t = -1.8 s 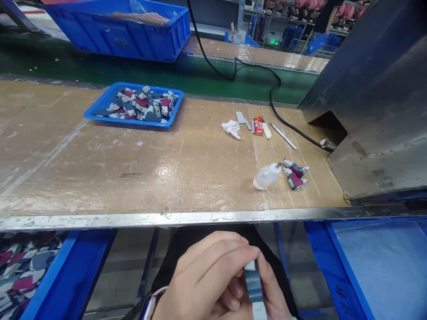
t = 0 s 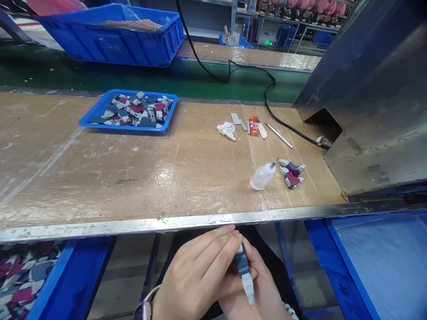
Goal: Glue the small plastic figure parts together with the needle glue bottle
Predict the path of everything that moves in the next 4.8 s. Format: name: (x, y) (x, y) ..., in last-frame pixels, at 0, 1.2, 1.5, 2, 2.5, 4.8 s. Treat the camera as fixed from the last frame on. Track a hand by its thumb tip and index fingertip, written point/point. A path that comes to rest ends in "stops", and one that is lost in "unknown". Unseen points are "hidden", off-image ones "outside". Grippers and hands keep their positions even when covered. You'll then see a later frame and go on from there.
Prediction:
blue, maroon and white figure part: (244, 269) (245, 274) (246, 275) (247, 273) (247, 270) (249, 315)
left hand: (246, 268)/(242, 242) (269, 311)/(249, 245) (270, 315)/(251, 247) (270, 310)/(251, 247) (264, 295)/(252, 244) outside/(257, 288)
right hand: (248, 242)/(232, 242) (253, 244)/(234, 258) (254, 243)/(235, 261) (249, 242)/(235, 265) (250, 240)/(231, 262) (255, 298)/(233, 280)

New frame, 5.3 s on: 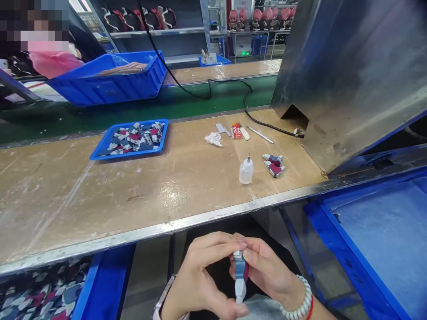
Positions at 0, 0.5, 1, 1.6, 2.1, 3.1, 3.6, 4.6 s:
left hand: (248, 319)/(250, 248) outside/(247, 248) (249, 314)/(247, 249) (251, 316)/(248, 248) (252, 319)/(249, 247) (249, 312)/(249, 246) (249, 312)/(249, 246) (263, 306)/(245, 233)
right hand: (242, 251)/(231, 253) (242, 250)/(229, 256) (239, 247)/(229, 254) (240, 248)/(228, 253) (240, 250)/(228, 255) (241, 250)/(228, 256) (242, 249)/(227, 253) (246, 243)/(229, 254)

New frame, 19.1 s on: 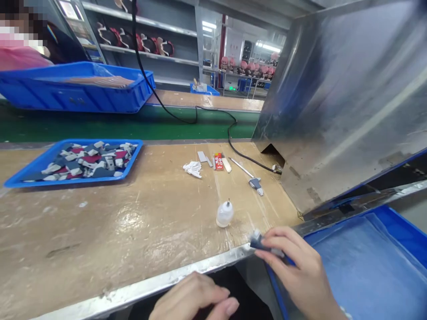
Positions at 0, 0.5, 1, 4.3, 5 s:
translucent needle glue bottle: (225, 214) (225, 214) (225, 214) (223, 239) (214, 234)
blue, maroon and white figure part: (266, 245) (220, 303) (205, 287) (170, 263) (176, 255)
right hand: (262, 250)/(263, 249) (214, 312)/(211, 296) (200, 287)/(193, 279) (247, 252)/(234, 237) (213, 246)/(218, 234)

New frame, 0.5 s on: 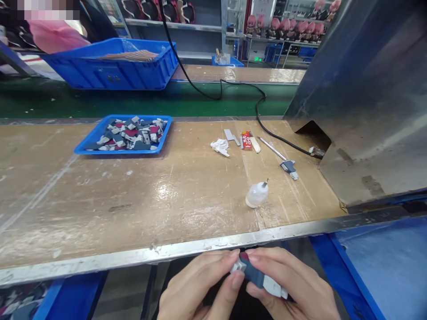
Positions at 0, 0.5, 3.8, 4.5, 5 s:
translucent needle glue bottle: (257, 195) (257, 195) (262, 219) (252, 212) (243, 209)
blue, maroon and white figure part: (257, 276) (241, 259) (202, 229) (208, 224) (205, 225)
right hand: (250, 282)/(248, 268) (236, 258)/(229, 250) (287, 234)/(269, 217) (249, 222)/(252, 212) (235, 216)/(241, 207)

